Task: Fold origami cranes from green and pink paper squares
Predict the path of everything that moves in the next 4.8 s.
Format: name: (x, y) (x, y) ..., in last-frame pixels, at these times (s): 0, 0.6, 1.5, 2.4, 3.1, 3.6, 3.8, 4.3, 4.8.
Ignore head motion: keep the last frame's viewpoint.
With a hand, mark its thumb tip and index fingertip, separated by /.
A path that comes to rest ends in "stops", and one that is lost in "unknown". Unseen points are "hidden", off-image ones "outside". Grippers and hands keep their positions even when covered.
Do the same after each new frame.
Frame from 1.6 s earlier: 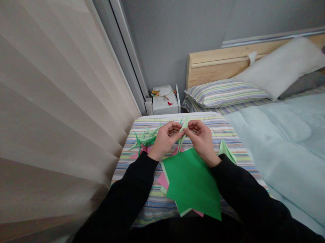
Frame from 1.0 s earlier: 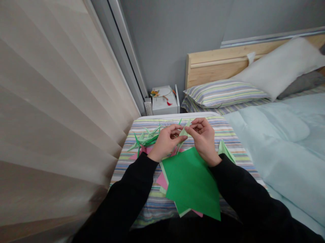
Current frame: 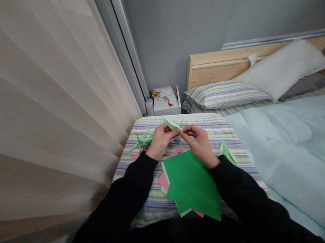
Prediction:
light green origami crane: (173, 126) (179, 129) (184, 134) (179, 144) (179, 141) (184, 134) (184, 133) (178, 143) (179, 142)
left hand: (183, 130)/(177, 128) (182, 130)/(177, 127) (187, 141)/(182, 134) (185, 150)/(181, 154) (186, 145)/(184, 150) (189, 137)/(190, 140) (189, 136)/(189, 139) (186, 132)/(184, 136) (189, 132)/(185, 137)
right hand: (179, 133)/(182, 134) (183, 131)/(187, 133) (185, 131)/(191, 127) (181, 144)/(184, 145) (183, 140)/(184, 141) (185, 132)/(190, 126) (186, 133)/(190, 126) (184, 133)/(188, 127) (186, 129)/(188, 131)

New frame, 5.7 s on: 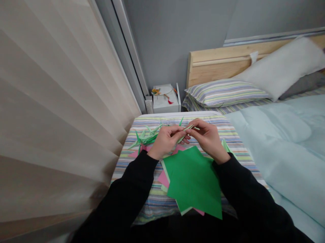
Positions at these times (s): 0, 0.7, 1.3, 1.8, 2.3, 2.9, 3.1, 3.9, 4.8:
light green origami crane: (185, 132) (186, 130) (184, 132) (183, 133) (184, 130) (185, 132) (185, 133) (184, 140) (188, 143)
left hand: (191, 132)/(189, 137) (188, 132)/(188, 133) (182, 132)/(183, 132) (182, 133)/(182, 136) (184, 132)/(181, 135) (189, 135)/(181, 135) (191, 136)/(184, 133) (185, 128)/(180, 129) (184, 131)/(182, 132)
right hand: (186, 130)/(188, 131) (191, 123)/(190, 129) (188, 130)/(187, 134) (187, 131)/(190, 134) (185, 131)/(187, 131) (186, 132)/(189, 135) (187, 131)/(190, 135) (183, 132)/(186, 137) (182, 133)/(184, 137)

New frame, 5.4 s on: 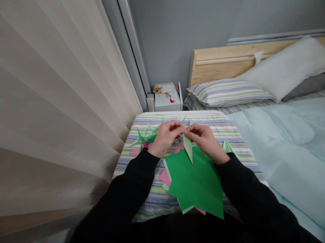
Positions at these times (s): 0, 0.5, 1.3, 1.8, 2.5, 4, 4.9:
light green origami crane: (187, 143) (184, 141) (182, 136) (185, 132) (186, 132) (185, 127) (187, 129)
left hand: (188, 128)/(185, 130) (182, 123)/(179, 125) (186, 126)/(183, 129) (188, 130)/(185, 129) (189, 129)/(185, 131) (188, 128)/(186, 126) (188, 130)/(186, 126)
right hand: (184, 132)/(186, 136) (181, 137)/(184, 141) (183, 134)/(186, 129) (186, 132)/(189, 129) (185, 130)/(190, 132) (189, 128)/(189, 123) (188, 129)/(190, 127)

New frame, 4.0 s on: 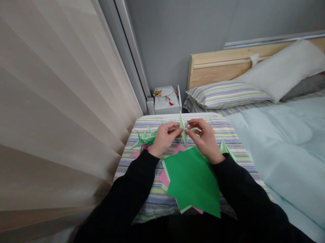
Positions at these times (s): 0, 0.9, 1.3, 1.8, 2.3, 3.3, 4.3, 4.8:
light green origami crane: (183, 129) (184, 131) (184, 135) (185, 137) (181, 129) stops
left hand: (185, 130)/(184, 128) (185, 132)/(183, 128) (186, 131)/(182, 129) (186, 130)/(184, 131) (182, 129)/(177, 124) (184, 131)/(181, 129) (187, 131)/(184, 133) (184, 133)/(181, 128)
right hand: (186, 130)/(187, 125) (185, 131)/(188, 129) (185, 131)/(186, 131) (186, 131)/(186, 131) (184, 132)/(187, 134) (187, 130)/(188, 133) (184, 132)/(187, 134) (182, 134)/(190, 131)

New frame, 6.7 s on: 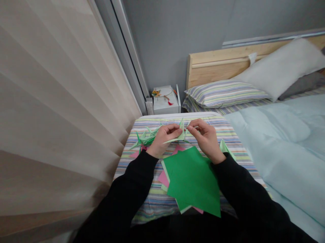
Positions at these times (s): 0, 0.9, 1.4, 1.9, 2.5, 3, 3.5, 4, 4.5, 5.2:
light green origami crane: (180, 135) (178, 143) (178, 140) (178, 139) (180, 139) (183, 140) (185, 139) (184, 140) (180, 137) (181, 137)
left hand: (186, 130)/(183, 133) (187, 137)/(184, 137) (185, 134)/(184, 134) (186, 132)/(182, 135) (188, 131)/(183, 130) (189, 132)/(184, 132) (191, 133)/(186, 132) (190, 134)/(185, 134) (186, 130)/(181, 131) (186, 131)/(181, 133)
right hand: (187, 127)/(187, 132) (186, 136)/(190, 133) (186, 133)/(187, 134) (187, 132)/(187, 135) (187, 131)/(190, 131) (184, 132)/(189, 132) (187, 129)/(192, 131) (188, 129)/(197, 122) (185, 130)/(188, 125) (192, 124)/(195, 125)

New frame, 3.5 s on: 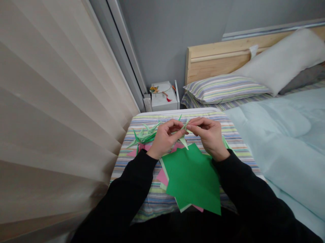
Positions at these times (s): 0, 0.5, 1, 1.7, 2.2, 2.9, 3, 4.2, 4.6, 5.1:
light green origami crane: (184, 136) (183, 137) (179, 135) (179, 135) (181, 130) (174, 133) (174, 134) (174, 153) (176, 168) (180, 173)
left hand: (190, 130)/(185, 130) (189, 131)/(184, 131) (185, 127)/(180, 129) (185, 128)/(179, 130) (180, 123)/(179, 125) (181, 140)/(176, 137) (180, 143)/(174, 143) (176, 163)/(170, 157) (175, 172)/(173, 168) (181, 170)/(179, 175)
right hand: (186, 126)/(191, 128) (187, 126)/(196, 118) (184, 127)/(187, 122) (191, 120)/(194, 121) (183, 127)/(184, 129) (176, 135)/(179, 138) (177, 139)/(179, 141) (180, 163)/(178, 164) (186, 167)/(186, 164) (180, 168)/(182, 170)

